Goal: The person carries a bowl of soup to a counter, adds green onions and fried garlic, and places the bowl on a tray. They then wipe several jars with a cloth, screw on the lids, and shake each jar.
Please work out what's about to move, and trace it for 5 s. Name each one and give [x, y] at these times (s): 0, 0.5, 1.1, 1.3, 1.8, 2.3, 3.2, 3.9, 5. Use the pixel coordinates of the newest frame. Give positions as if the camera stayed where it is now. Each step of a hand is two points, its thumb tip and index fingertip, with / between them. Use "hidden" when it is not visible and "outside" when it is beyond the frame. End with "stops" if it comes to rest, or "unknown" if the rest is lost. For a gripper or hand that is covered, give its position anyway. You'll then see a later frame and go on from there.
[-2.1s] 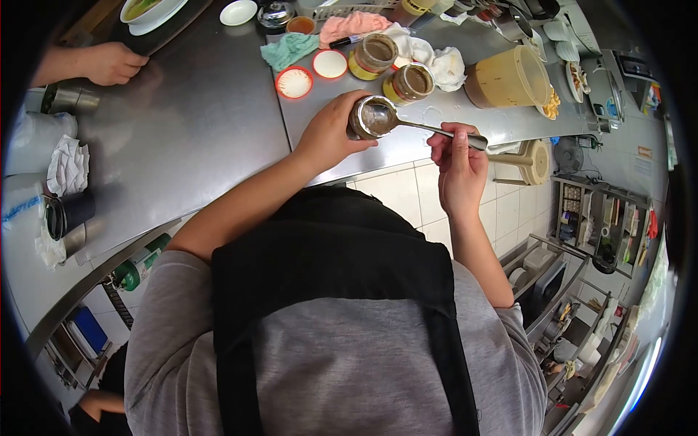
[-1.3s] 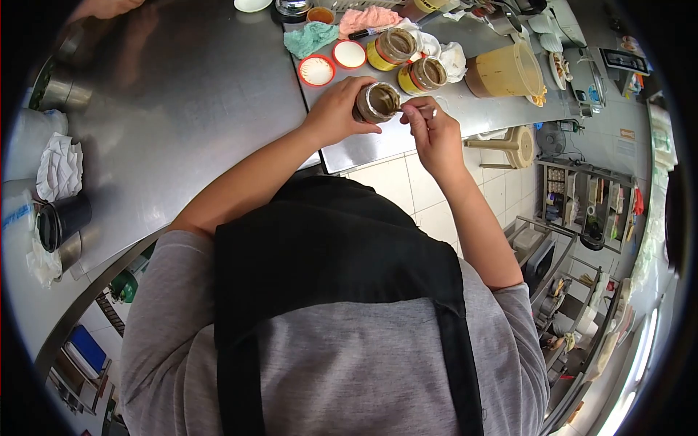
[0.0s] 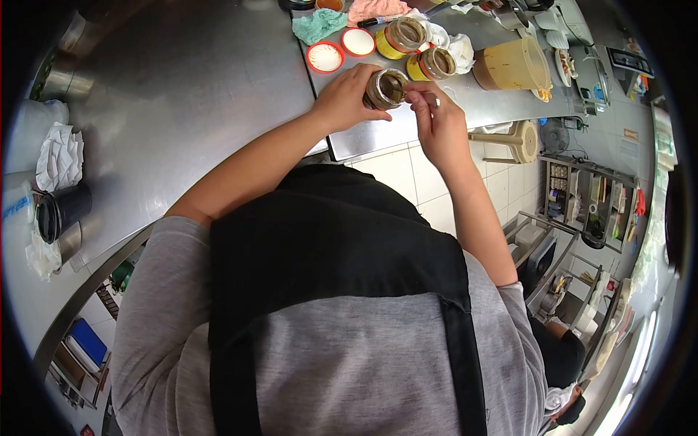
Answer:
glass jar with yellow label: [384, 89] [385, 89] [380, 85] [388, 83] [360, 89] [356, 93] [368, 88] [370, 96] [362, 90]
red screw-on lid: [324, 58] [324, 58] [324, 58] [324, 58] [324, 58] [324, 58] [356, 45] [389, 81] [385, 81]
metal spoon: [408, 92] [431, 101] [434, 111] [441, 98] [535, 74] [514, 75] [538, 78] stops
left hand: [389, 118]/[381, 71] [388, 118]/[380, 69] [393, 113]/[383, 66] [402, 109]/[389, 63] [392, 110]/[372, 66] [386, 117]/[363, 62] [377, 51]/[361, 30] [386, 104]/[405, 62] [384, 105]/[396, 63]
right hand: [409, 95]/[411, 91] [450, 107]/[437, 102] [467, 129]/[455, 120] [480, 126]/[470, 115] [553, 69]/[546, 69] [530, 67]/[521, 68] [368, 115]/[399, 72] [365, 102]/[392, 68] [365, 104]/[395, 72]

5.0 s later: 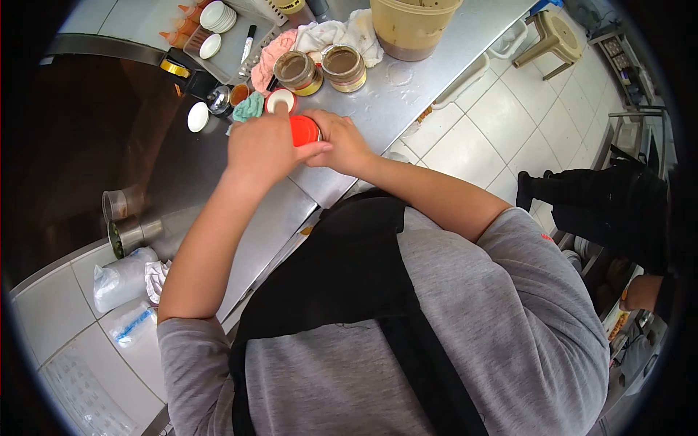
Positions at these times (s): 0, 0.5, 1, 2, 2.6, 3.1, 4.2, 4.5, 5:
glass jar with yellow label: [317, 134] [317, 137] [298, 157] [245, 179] stops
red screw-on lid: [302, 132] [302, 132] [278, 156] [226, 185] stops
red screw-on lid: [281, 101] [281, 101] [281, 101] [295, 128] [291, 122] [292, 120] [257, 132] [289, 139] [305, 119]
stained white cloth: [340, 37] [340, 37] [340, 37] [340, 37] [340, 37] [339, 36] [287, 132] [292, 122] [292, 122]
left hand: [302, 163]/[290, 116] [313, 153]/[286, 118] [281, 175]/[268, 138] [288, 152]/[288, 135] [289, 140]/[279, 129] [300, 128]/[272, 100] [263, 146]/[236, 120] [295, 155]/[276, 126] [315, 135]/[287, 102]
right hand: [305, 161]/[304, 117] [307, 159]/[303, 116] [301, 169]/[287, 130] [309, 145]/[303, 142] [392, 74]/[374, 56] [386, 56]/[380, 52] [290, 175]/[280, 160] [345, 99]/[367, 68] [336, 101]/[346, 58]

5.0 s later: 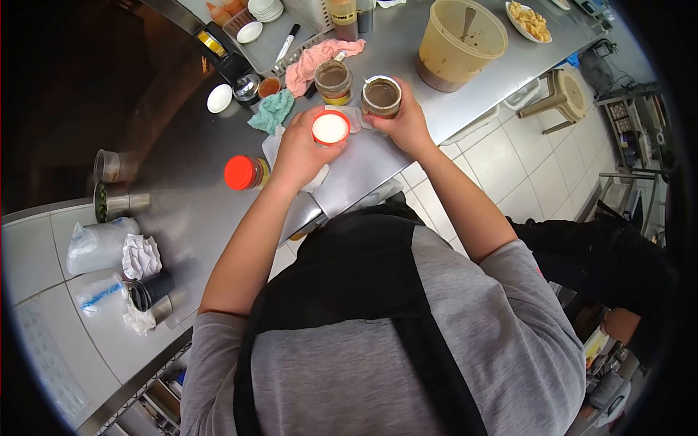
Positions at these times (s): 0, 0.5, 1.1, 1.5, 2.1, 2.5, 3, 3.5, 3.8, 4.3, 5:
glass jar with yellow label: [381, 98] [358, 155] [360, 169] [357, 176] [357, 162] [356, 173] [355, 173] [357, 168] [355, 173] [357, 166] [354, 175]
red screw-on lid: [330, 128] [331, 154] [351, 164] [354, 169] [353, 156] [354, 166] [352, 161] [351, 160] [352, 165] [351, 160] [355, 165]
left hand: [342, 144]/[323, 108] [341, 177]/[329, 123] [353, 184]/[353, 141] [338, 187]/[363, 159] [371, 171]/[334, 144] [349, 182]/[363, 147] [367, 170]/[330, 150] [343, 184]/[338, 145] [336, 177]/[350, 149] [334, 183]/[334, 150] [341, 181]/[358, 141]
right hand: [367, 118]/[385, 81] [354, 180]/[360, 131] [347, 192]/[347, 144] [345, 191]/[345, 144] [343, 189]/[348, 143] stops

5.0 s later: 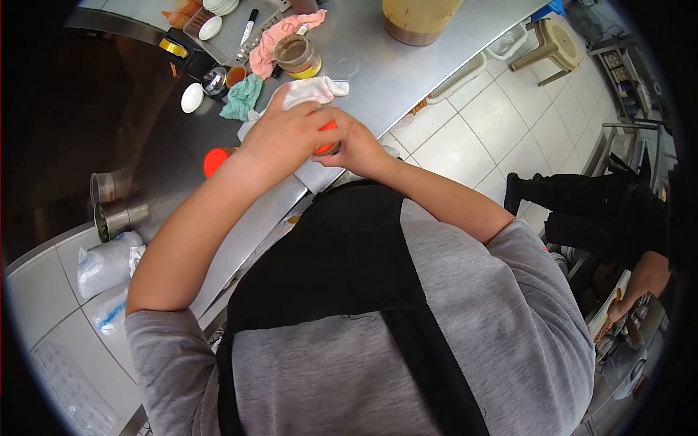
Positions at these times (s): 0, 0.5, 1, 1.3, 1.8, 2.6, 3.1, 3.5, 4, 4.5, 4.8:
glass jar with yellow label: [334, 146] [337, 139] [323, 146] [257, 199] [240, 194] [234, 185] stops
glass jar with yellow label: [298, 57] [298, 57] [298, 57] [298, 57] [295, 57] [321, 127] stops
red screw-on lid: [325, 135] [322, 133] [303, 148] [237, 205] [223, 199] [217, 194] stops
stained white cloth: [302, 94] [302, 94] [302, 94] [302, 94] [302, 94] [302, 94] [306, 98] [295, 106] [295, 114] [307, 99] [343, 81]
large yellowish plastic tub: [419, 16] [419, 16] [419, 16] [419, 16] [419, 16] [419, 16] outside outside stops
left hand: [315, 154]/[324, 109] [322, 155]/[314, 115] [300, 174]/[296, 129] [250, 221]/[228, 185] [235, 213]/[206, 182] [264, 155]/[250, 116] [285, 124]/[273, 116] [278, 127]/[275, 114] [223, 166]/[202, 143] [233, 123]/[214, 101] [322, 51]/[324, 47]
right hand: [318, 159]/[314, 114] [318, 160]/[315, 115] [319, 171]/[306, 113] [302, 92]/[320, 42] [283, 82]/[290, 41] [394, 76]/[419, 43] [422, 19]/[439, 9] [374, 40]/[385, 17] [327, 80]/[314, 76] [336, 83]/[320, 85] [353, 92]/[337, 89]

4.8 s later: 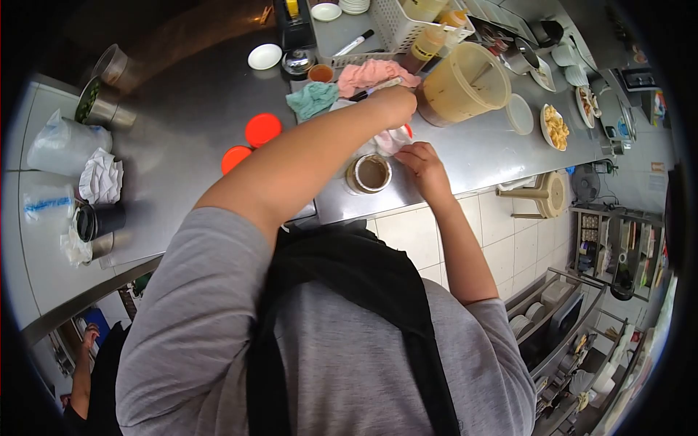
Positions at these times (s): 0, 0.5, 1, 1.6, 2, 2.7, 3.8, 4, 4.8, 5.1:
glass jar with yellow label: [369, 174] [369, 174] [370, 183] [375, 183] [378, 180] [372, 179] [364, 181] [365, 179] [416, 153] [416, 138]
red screw-on lid: [406, 131] [402, 115] [406, 181] [415, 187] [432, 189] [422, 188] [378, 180] [370, 177] [412, 129] [420, 130]
stained white cloth: [387, 140] [363, 137] [358, 130] [358, 130] [358, 130] [358, 130] [358, 130] [358, 130] [356, 137] [356, 138]
left hand: [405, 115]/[407, 112] [363, 107]/[365, 90] [367, 201]/[385, 176] [379, 195]/[409, 166] [373, 203]/[397, 166] [374, 197]/[381, 155] [320, 208]/[314, 166] [317, 204]/[316, 166] [322, 185]/[326, 157] [323, 184]/[325, 156]
right hand: [406, 163]/[398, 154] [400, 182]/[409, 154] [354, 196]/[379, 151] [357, 193]/[377, 153] [360, 196]/[379, 159] [354, 192]/[377, 154] [359, 195]/[392, 151] [351, 194]/[390, 145] [444, 139]/[406, 128] [391, 148]/[440, 118]

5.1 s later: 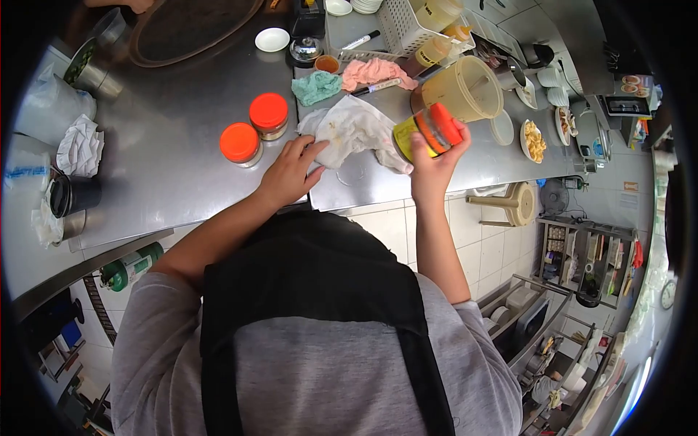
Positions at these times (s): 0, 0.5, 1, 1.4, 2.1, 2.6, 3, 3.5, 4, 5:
glass jar with yellow label: [422, 134] [432, 119] [426, 127] [413, 126] [420, 126] [390, 120] [414, 102] [404, 103] [422, 115] [404, 133]
red screw-on lid: [445, 124] [455, 109] [450, 113] [426, 96] [427, 99] [395, 91] [411, 93] [434, 96] [459, 101] [414, 106]
stained white cloth: [351, 131] [353, 131] [316, 132] [316, 132] [316, 132] [316, 132] [316, 132] [316, 132] [353, 128] [323, 132]
left hand: [320, 171]/[327, 144] [324, 166]/[329, 137] [359, 70]/[376, 48] [392, 79]/[402, 54] [328, 47]/[355, 47] [391, 145]/[401, 70] [346, 78]/[371, 76] [312, 65]/[339, 79] [342, 137]/[345, 113] [378, 124]/[390, 86]
right hand: [401, 140]/[448, 119] [410, 129]/[469, 116] [430, 124]/[447, 107] [442, 111]/[409, 97] [458, 111]/[416, 101] [423, 112]/[401, 94] [396, 109]/[424, 85] [386, 110]/[409, 91] [383, 130]/[444, 96] [371, 158]/[411, 103]

